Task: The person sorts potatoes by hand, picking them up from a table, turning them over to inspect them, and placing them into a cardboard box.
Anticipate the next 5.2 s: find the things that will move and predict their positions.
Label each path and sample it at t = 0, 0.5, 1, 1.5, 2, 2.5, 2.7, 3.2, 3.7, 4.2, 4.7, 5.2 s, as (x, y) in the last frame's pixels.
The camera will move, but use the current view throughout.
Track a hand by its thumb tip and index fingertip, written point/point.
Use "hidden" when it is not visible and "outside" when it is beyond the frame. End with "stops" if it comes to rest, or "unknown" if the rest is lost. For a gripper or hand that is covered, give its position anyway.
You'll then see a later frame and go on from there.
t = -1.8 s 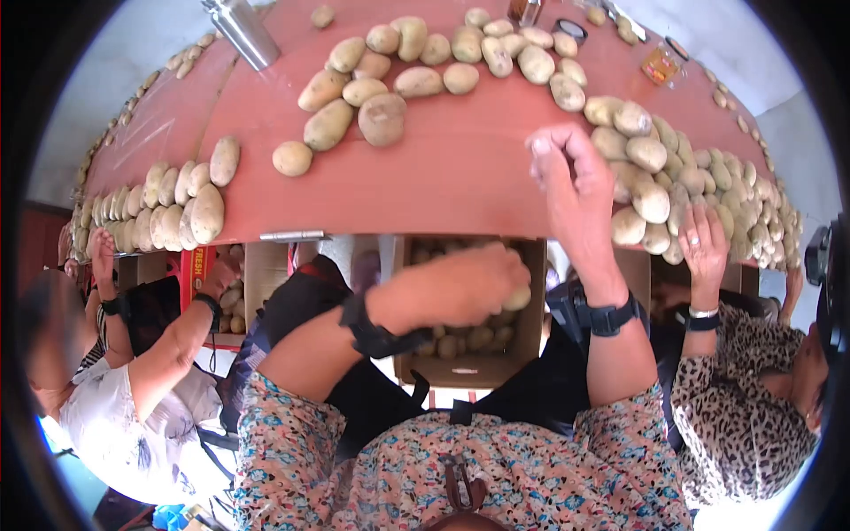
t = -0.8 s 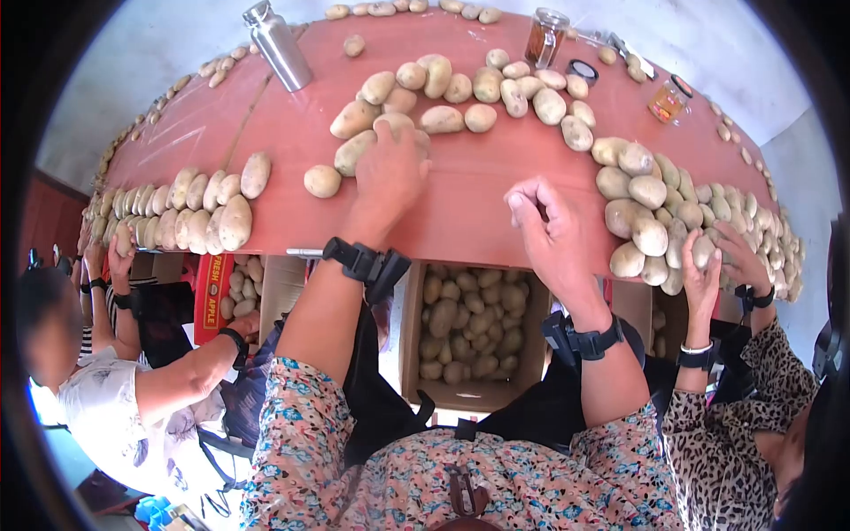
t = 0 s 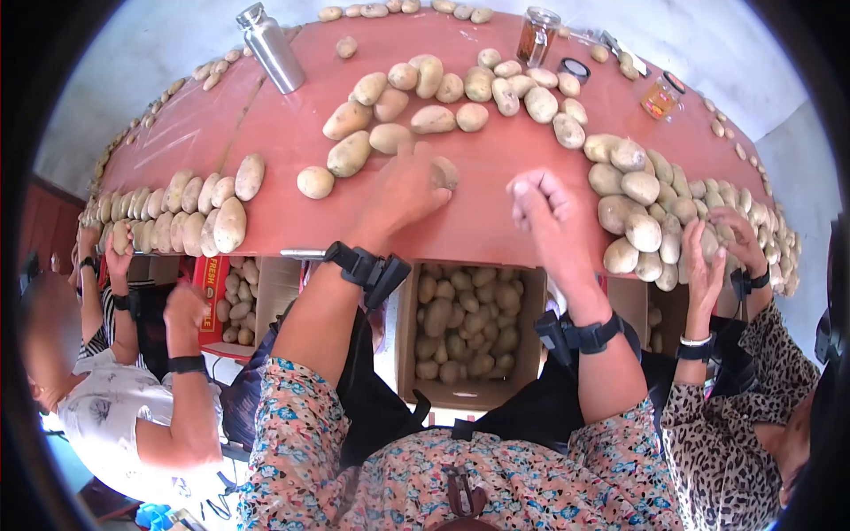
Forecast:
large round brownish potato: (440, 174) (498, 335) hidden hidden hidden hidden hidden hidden hidden hidden hidden hidden
small round potato: (315, 182) (315, 182) (315, 182) (315, 182) hidden hidden hidden (460, 260) hidden hidden hidden hidden
smooth oval potato: (390, 138) (390, 138) (390, 138) (390, 138) (390, 138) (390, 138) (390, 138) (390, 138) (390, 138) (390, 138) (394, 135) (410, 170)
left hand: (443, 195)/(424, 154) (481, 345)/(505, 319) (495, 314)/(510, 292) (499, 255)/(501, 250) (344, 172)/(329, 147) (332, 181)/(323, 167) (325, 163)/(323, 152) (465, 274)/(483, 255) (464, 317)/(465, 312) (465, 206)/(466, 192) (384, 139)/(389, 124) (400, 175)/(399, 165)
right hand: (516, 188)/(508, 196) (545, 175)/(532, 186) (539, 186)/(529, 195) (512, 193)/(507, 203) (489, 201)/(487, 211) (496, 205)/(495, 212) (499, 203)/(498, 211) (525, 187)/(520, 198) (524, 193)/(518, 202) (519, 199)/(515, 208) (505, 194)/(504, 202) (502, 199)/(501, 203)

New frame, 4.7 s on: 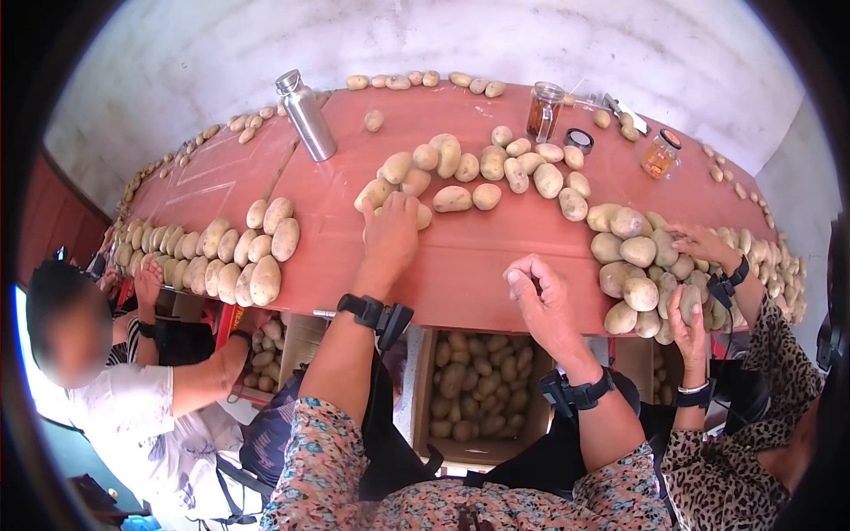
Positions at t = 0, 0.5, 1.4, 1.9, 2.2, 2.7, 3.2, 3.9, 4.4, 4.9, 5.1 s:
smooth oval potato: (418, 215) (431, 247) hidden hidden hidden hidden hidden hidden hidden hidden hidden
long yellowish potato: (379, 229) (379, 229) (379, 229) (388, 228) (393, 228) (402, 227) (494, 368) hidden hidden hidden hidden
left hand: (409, 219)/(413, 205) (423, 252)/(422, 242) (481, 368)/(483, 359) (416, 240)/(412, 229) (392, 233)/(380, 217) (409, 236)/(390, 210) (492, 381)/(504, 358) (512, 380)/(510, 370) (426, 215)/(423, 203) (403, 183)/(374, 155) (410, 181)/(384, 148)
right hand: (512, 274)/(511, 280) (509, 278)/(509, 281) (521, 279)/(519, 284) (506, 284)/(506, 291) (499, 288)/(501, 292) (497, 286)/(497, 286) (565, 251)/(550, 260) (579, 262)/(566, 271) (530, 289)/(525, 299) (472, 274)/(473, 279) (471, 270)/(473, 274)

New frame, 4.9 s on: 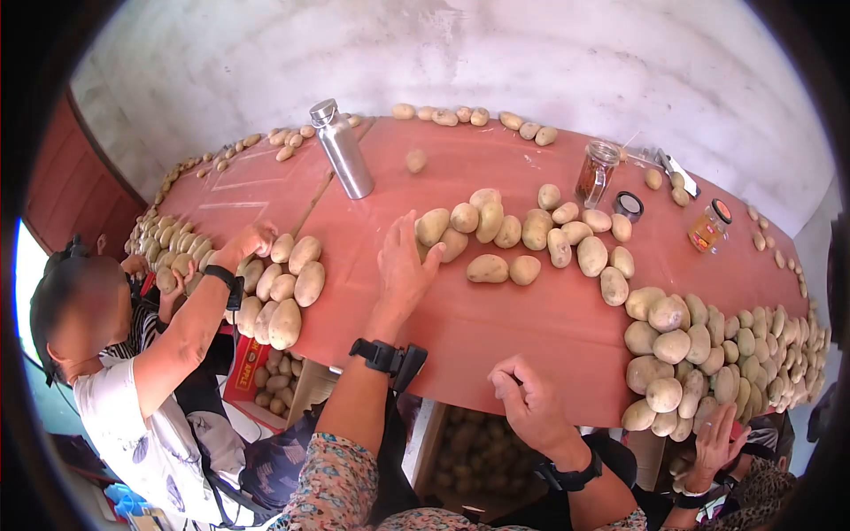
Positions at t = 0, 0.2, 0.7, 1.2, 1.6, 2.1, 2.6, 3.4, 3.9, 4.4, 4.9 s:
large long tan potato: hidden hidden hidden hidden (414, 246) (419, 247) (420, 254) (422, 266) stops
oblong yellowish potato: (432, 226) (434, 226) (439, 236) (448, 248) (455, 269) (440, 307) stops
pinkish oval potato: (453, 244) (453, 244) (455, 245) (457, 241) (457, 249) (459, 262) (458, 281) (451, 273) stops
oblong blemished potato: (487, 269) (487, 269) (487, 269) (487, 269) (487, 269) (487, 269) (487, 269) (499, 304) (517, 369) stops
small oval potato: (525, 269) (525, 269) (525, 269) (525, 269) (525, 269) (525, 269) (525, 269) (525, 269) (525, 269) (525, 269) (545, 290)
long pale yellow potato: (490, 220) (490, 220) (490, 220) (490, 220) (490, 220) (490, 220) (490, 220) (490, 220) (490, 220) (496, 237) (503, 254)
left hand: (439, 249)/(410, 213) (447, 246)/(421, 206) (449, 258)/(436, 223) (453, 249)/(433, 223) (460, 267)/(445, 243) (464, 274)/(455, 248) (457, 267)/(449, 250) (497, 314)/(497, 296) (476, 315)/(476, 296) (507, 289)/(506, 259) (527, 278)/(523, 256)
right hand: (498, 375)/(497, 380) (498, 368)/(498, 372) (490, 368)/(492, 370) (485, 368)/(487, 369) (480, 369)/(482, 370) (471, 373)/(475, 373) (464, 383)/(468, 382) (458, 403)/(466, 402) (456, 446)/(462, 445) (470, 429)/(478, 429) (475, 437)/(486, 436)

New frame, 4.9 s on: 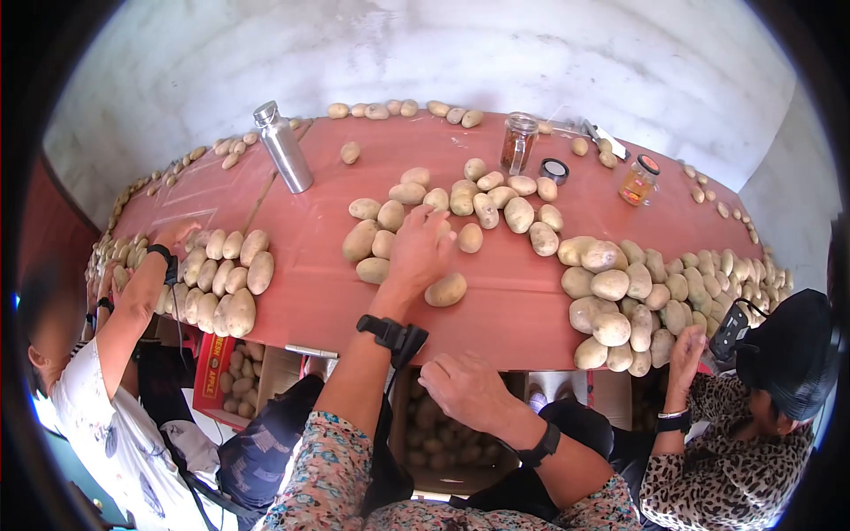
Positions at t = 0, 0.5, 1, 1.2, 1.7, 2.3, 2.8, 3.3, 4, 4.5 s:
small oval potato: (469, 238) (480, 264) (491, 311) (491, 311) (491, 311) (491, 311) (491, 311) (498, 320) hidden hidden
long pale yellow potato: (429, 225) (435, 227) (439, 235) (441, 239) (452, 267) (449, 283) (439, 293) (427, 295) stops
left hand: (453, 233)/(448, 215) (464, 261)/(467, 247) (451, 247)/(453, 229) (439, 231)/(438, 216) (453, 259)/(457, 254) (447, 289)/(448, 273) (439, 296)/(437, 283) (495, 329)/(506, 303) (500, 409)/(508, 398) (488, 405)/(484, 402)
right hand: (425, 383)/(434, 379) (426, 381)/(434, 378) (444, 368)/(453, 360) (460, 373)/(467, 361) (470, 372)/(469, 365) (453, 377)/(463, 362) (462, 367)/(464, 363) (533, 292)/(523, 301) (588, 282)/(572, 288) (530, 293)/(523, 302)

